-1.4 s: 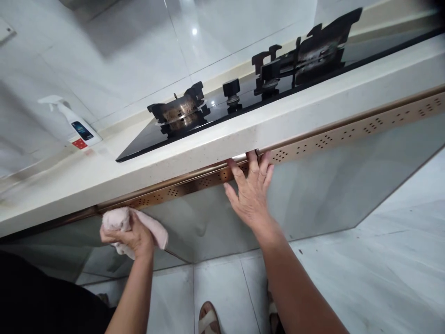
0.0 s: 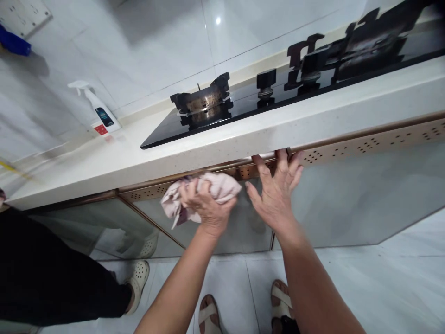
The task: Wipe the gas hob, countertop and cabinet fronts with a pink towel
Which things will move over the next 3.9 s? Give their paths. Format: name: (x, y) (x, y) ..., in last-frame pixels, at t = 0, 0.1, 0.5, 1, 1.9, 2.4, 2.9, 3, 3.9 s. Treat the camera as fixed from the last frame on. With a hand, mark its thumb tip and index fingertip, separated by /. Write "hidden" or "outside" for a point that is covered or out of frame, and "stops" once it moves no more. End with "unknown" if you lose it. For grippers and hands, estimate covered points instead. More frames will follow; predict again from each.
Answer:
pink towel with purple band: (199, 196) (218, 194) (195, 199) (150, 213) (189, 194) (219, 201) (219, 193) (224, 178) (141, 205)
left hand: (233, 193)/(208, 182) (252, 197)/(233, 183) (212, 201)/(208, 190) (147, 204)/(127, 206) (191, 196)/(173, 183) (237, 209)/(240, 201) (235, 201)/(241, 197) (248, 188)/(253, 182) (157, 209)/(146, 197)
right hand: (250, 183)/(254, 155) (257, 184)/(254, 154) (260, 187)/(255, 155) (255, 186)/(256, 154) (256, 186)/(255, 154) (262, 189)/(256, 154) (254, 182)/(255, 154) (262, 182)/(257, 155) (254, 181)/(255, 155)

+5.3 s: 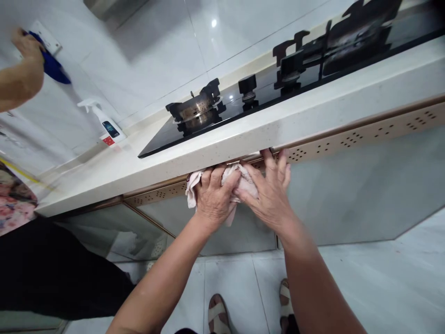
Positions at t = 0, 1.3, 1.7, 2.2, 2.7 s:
pink towel with purple band: (221, 187) (230, 202) (264, 180) (286, 188) (298, 179)
left hand: (236, 191)/(238, 171) (230, 223)/(221, 208) (198, 215)/(183, 200) (208, 188)/(201, 174) (211, 193)/(201, 174)
right hand: (240, 187)/(239, 164) (239, 193)/(235, 171) (288, 177)/(289, 163) (309, 171)/(319, 164) (312, 172)/(325, 139)

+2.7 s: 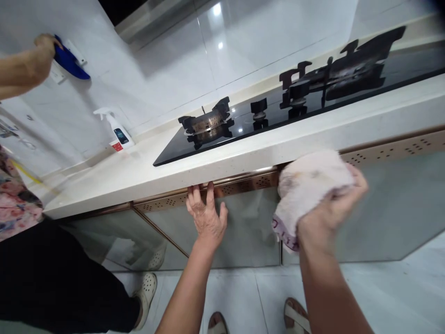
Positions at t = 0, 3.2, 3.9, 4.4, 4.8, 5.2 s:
pink towel with purple band: (309, 193) (235, 205) (245, 184) (195, 192) (236, 178) (244, 177)
left hand: (220, 203)/(212, 184) (200, 220)/(195, 198) (196, 219)/(186, 197) (189, 218)/(177, 201) (166, 224)/(150, 206) (175, 176)/(174, 166)
right hand: (324, 187)/(333, 158) (214, 210)/(206, 202) (223, 153)/(223, 140) (155, 178)/(168, 159) (213, 155)/(221, 141) (213, 152)/(225, 148)

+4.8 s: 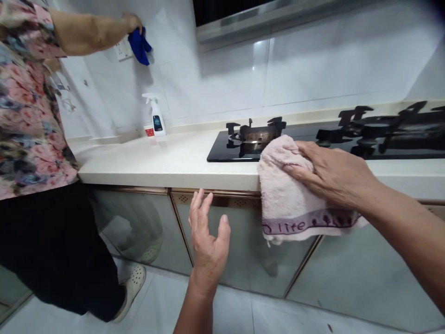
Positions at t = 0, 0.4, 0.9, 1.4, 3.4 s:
pink towel with purple band: (299, 193) (308, 194) (286, 191) (268, 193) (274, 191)
left hand: (221, 218)/(214, 195) (236, 173)/(233, 164) (231, 145)/(228, 150) (229, 145)/(226, 155) (284, 177)/(263, 158)
right hand: (283, 164)/(286, 153) (283, 161)/(289, 161) (263, 168)/(271, 157) (256, 186)/(250, 152) (295, 145)/(279, 148)

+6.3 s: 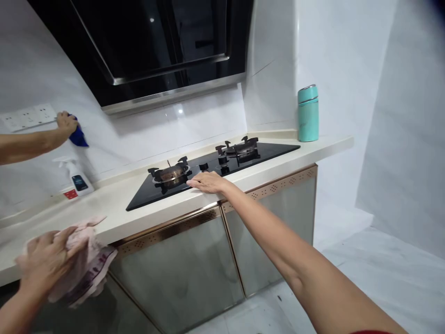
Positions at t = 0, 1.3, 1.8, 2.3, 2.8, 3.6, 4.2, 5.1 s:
pink towel with purple band: (78, 263) (110, 257) (151, 242) (201, 217) (135, 246) (162, 233) (200, 216) (188, 220)
left hand: (91, 235)/(83, 228) (113, 241)/(102, 224) (160, 229)/(144, 213) (208, 210)/(197, 191) (139, 237)/(127, 217) (166, 212)/(157, 201) (203, 197)/(188, 171) (153, 197)/(156, 201)
right hand: (185, 182)/(192, 190) (193, 190)/(193, 191) (193, 186)/(196, 189) (196, 182)/(197, 186) (193, 184)/(195, 189) (188, 177)/(190, 184) (187, 190)/(187, 185) (166, 224)/(160, 196)

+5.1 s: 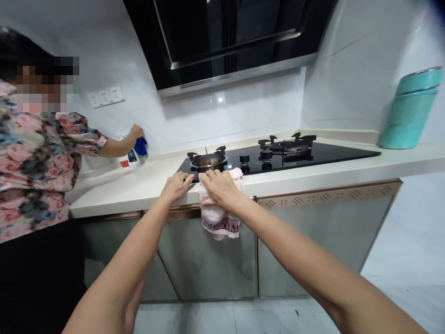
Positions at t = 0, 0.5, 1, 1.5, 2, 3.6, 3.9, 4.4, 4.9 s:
pink towel with purple band: (221, 204) (301, 195) (251, 200) (222, 201) (320, 193) (312, 188) (275, 190) (213, 198) (217, 193)
left hand: (193, 176)/(193, 181) (195, 179)/(194, 181) (196, 175)/(195, 180) (191, 171)/(190, 181) (193, 172)/(191, 181) (195, 174)/(194, 180) (195, 173)/(195, 178) (187, 168)/(191, 173) (198, 179)/(195, 170)
right hand: (201, 203)/(199, 177) (276, 191)/(274, 163) (227, 200)/(221, 175) (208, 200)/(200, 175) (294, 185)/(291, 155) (292, 161)/(295, 153) (242, 163)/(248, 159) (191, 175)/(190, 159) (237, 169)/(238, 176)

